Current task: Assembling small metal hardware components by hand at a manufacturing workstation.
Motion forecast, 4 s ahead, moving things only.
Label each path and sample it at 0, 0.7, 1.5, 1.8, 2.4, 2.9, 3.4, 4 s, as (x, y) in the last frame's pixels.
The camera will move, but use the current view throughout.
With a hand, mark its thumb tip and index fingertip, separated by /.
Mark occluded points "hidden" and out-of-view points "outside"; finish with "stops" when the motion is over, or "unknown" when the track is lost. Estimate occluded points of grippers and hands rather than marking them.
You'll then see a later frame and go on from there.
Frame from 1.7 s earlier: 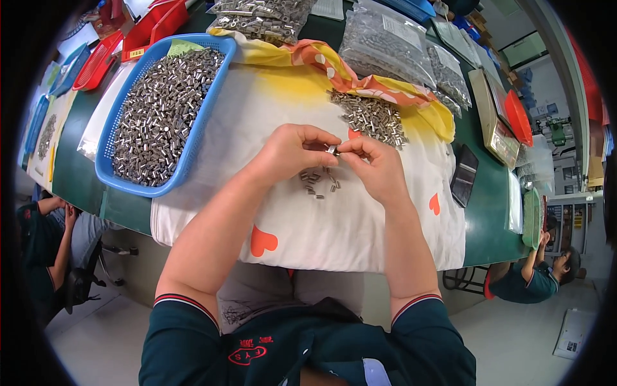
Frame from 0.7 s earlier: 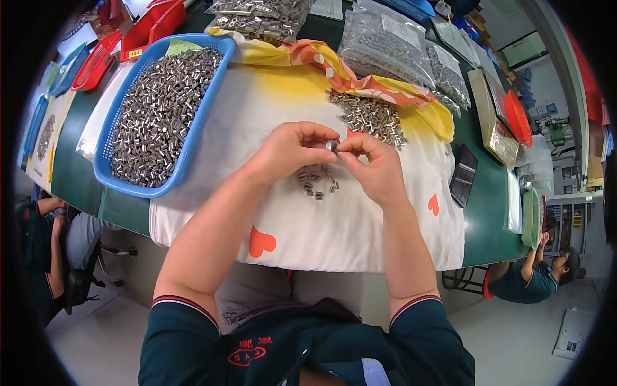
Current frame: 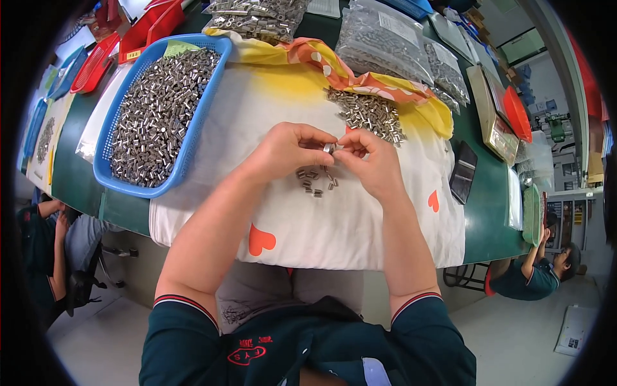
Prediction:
round metal ring gauge: (330, 149) (333, 146) (347, 147) (322, 139) (327, 141) (328, 155) stops
small metal sleeve: hidden hidden hidden hidden (367, 145) (352, 141) (332, 149) (333, 151)
left hand: (329, 158)/(332, 143) (334, 156)/(338, 137) (343, 162)/(344, 142) (323, 148)/(325, 136) (323, 150)/(329, 132) (328, 166)/(333, 150) (327, 155)/(330, 140) (325, 159)/(329, 146)
right hand: (342, 150)/(340, 145) (354, 153)/(353, 148) (354, 152)/(354, 147) (365, 134)/(366, 130) (374, 153)/(376, 147) (357, 145)/(356, 140) (340, 155)/(342, 149) (338, 155)/(337, 148)

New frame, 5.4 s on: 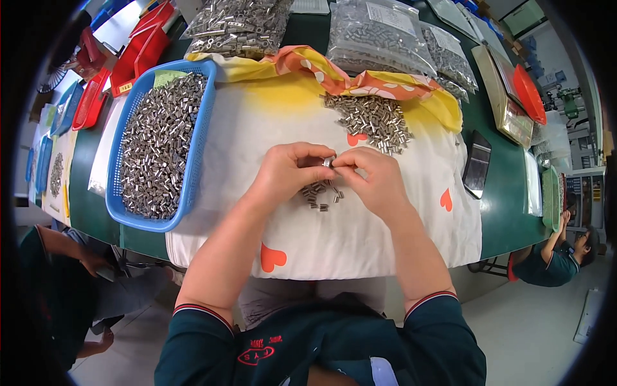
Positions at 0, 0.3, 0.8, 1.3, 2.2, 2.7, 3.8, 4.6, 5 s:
round metal ring gauge: (329, 162) (329, 169) (327, 157) (320, 154) (320, 159) (328, 159) (323, 154) (321, 148) (319, 149)
small metal sleeve: (334, 163) (353, 148) hidden hidden hidden hidden hidden hidden hidden
small metal sleeve: hidden hidden hidden hidden hidden (339, 125) (331, 154) (354, 138) hidden
left hand: (329, 172)/(330, 154) (331, 178)/(332, 161) (329, 166)/(332, 151) (318, 162)/(320, 141) (321, 167)/(322, 150) (329, 169)/(331, 152) (321, 162)/(323, 143) (317, 152)/(321, 136) (308, 150)/(318, 136)
right hand: (342, 169)/(344, 160) (354, 155)/(355, 150) (354, 132)/(356, 130) (334, 158)/(335, 153) (333, 164)/(333, 155) (345, 128)/(344, 126) (341, 158)/(342, 153) (360, 140)/(360, 136) (360, 144)/(359, 140)

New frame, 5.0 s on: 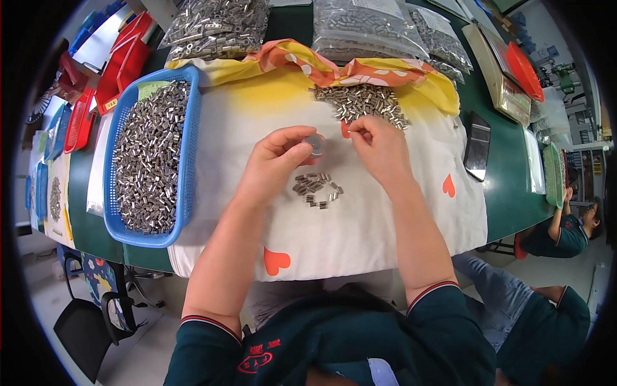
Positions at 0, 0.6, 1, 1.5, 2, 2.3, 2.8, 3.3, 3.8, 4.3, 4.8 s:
round metal ring gauge: (314, 145) (320, 151) (375, 176) (442, 231) (454, 196) (470, 141) (454, 115) (456, 106) (453, 115) (371, 122) (340, 180)
left hand: (302, 147)/(312, 131) (305, 142)/(311, 136) (356, 167)/(356, 162) (419, 207)/(424, 207) (442, 187)/(437, 184) (462, 133)/(457, 134) (444, 103)/(438, 109) (448, 102)/(434, 105) (449, 109)/(437, 114) (356, 101)/(360, 98) (342, 186)/(345, 167)
right hand: (356, 135)/(355, 131) (318, 157)/(314, 138) (369, 180)/(370, 166) (432, 227)/(441, 218) (442, 192)/(442, 182) (460, 139)/(459, 129) (451, 119)/(451, 109) (446, 115)/(453, 105) (444, 124)/(450, 113) (386, 135)/(386, 101) (380, 143)/(380, 143)

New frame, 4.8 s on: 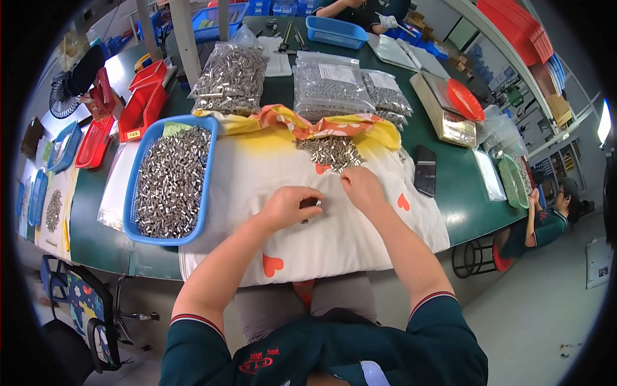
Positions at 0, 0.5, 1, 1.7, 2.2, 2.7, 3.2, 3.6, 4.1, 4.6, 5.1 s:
round metal ring gauge: (316, 203) (283, 164) (283, 164) (283, 164) (283, 164) (283, 164) (286, 169) (288, 173) (291, 178) (287, 172) (299, 176)
white and yellow cloth with hearts: (308, 198) (308, 198) (308, 217) (310, 211) (311, 207) (302, 200) (302, 206) stops
left hand: (318, 210)/(319, 196) (288, 170)/(284, 160) (304, 139)/(309, 120) (301, 125)/(302, 122) (306, 119)/(305, 115) (292, 124)/(291, 115) (287, 171)/(288, 163) (288, 174)/(287, 170) (300, 182)/(303, 177) (283, 178)/(284, 164) (298, 182)/(299, 169)
right hand: (345, 179)/(345, 180) (395, 170)/(395, 165) (355, 145)/(347, 128) (365, 135)/(361, 129) (367, 132)/(364, 121) (341, 154)/(336, 146) (296, 155)/(295, 149) (310, 149)/(306, 149) (309, 141)/(306, 140) (307, 175)/(304, 173) (312, 183)/(309, 182)

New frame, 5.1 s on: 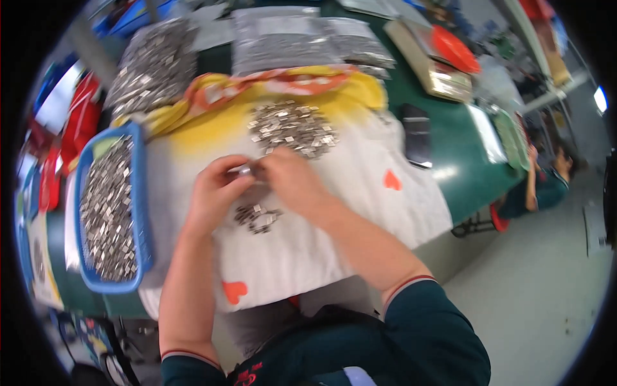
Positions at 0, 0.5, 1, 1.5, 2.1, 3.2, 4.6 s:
round metal ring gauge: (247, 171) (253, 172) (255, 172) (257, 182) (254, 175) stops
small metal sleeve: hidden (262, 171) (260, 173) (269, 159) hidden hidden hidden
small metal sleeve: hidden hidden hidden hidden (271, 158) (258, 177) (261, 174)
left hand: (248, 178)/(247, 160) (254, 181)/(254, 160) (255, 181)/(257, 162) (258, 191)/(261, 172) (255, 186)/(258, 166) (254, 185)/(255, 168) (255, 183)/(258, 165)
right hand: (267, 174)/(264, 173) (266, 174)/(263, 167) (268, 174)/(264, 171) (277, 164)/(271, 156) (278, 160)/(271, 154) (267, 179)/(265, 175) (269, 177)/(266, 173)

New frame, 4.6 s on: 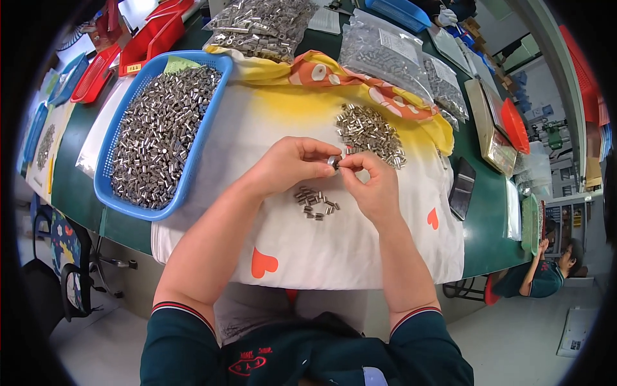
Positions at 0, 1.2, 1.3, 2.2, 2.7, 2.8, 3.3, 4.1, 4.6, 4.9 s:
round metal ring gauge: (334, 161) (336, 181) (336, 184) (328, 164) (329, 172) (330, 173) (329, 166) (330, 161) (327, 174) (329, 173)
small metal sleeve: (338, 164) (351, 156) (350, 156) hidden hidden hidden hidden hidden hidden hidden
small metal sleeve: hidden hidden hidden (332, 169) (349, 149) (352, 149) hidden hidden hidden hidden
left hand: (329, 170)/(336, 155) (331, 191)/(338, 175) (332, 192)/(339, 177) (327, 173)/(330, 158) (327, 180)/(333, 167) (328, 181)/(334, 168) (326, 174)/(333, 161) (327, 169)/(331, 154) (325, 179)/(329, 165) (328, 181)/(333, 165)
right hand: (344, 170)/(343, 165) (357, 160)/(357, 155) (357, 160)/(357, 155) (339, 173)/(340, 168) (355, 160)/(356, 154) (358, 155)/(359, 147) (348, 160)/(347, 153) (341, 169)/(342, 165) (346, 172)/(345, 164) (360, 164)/(362, 161)

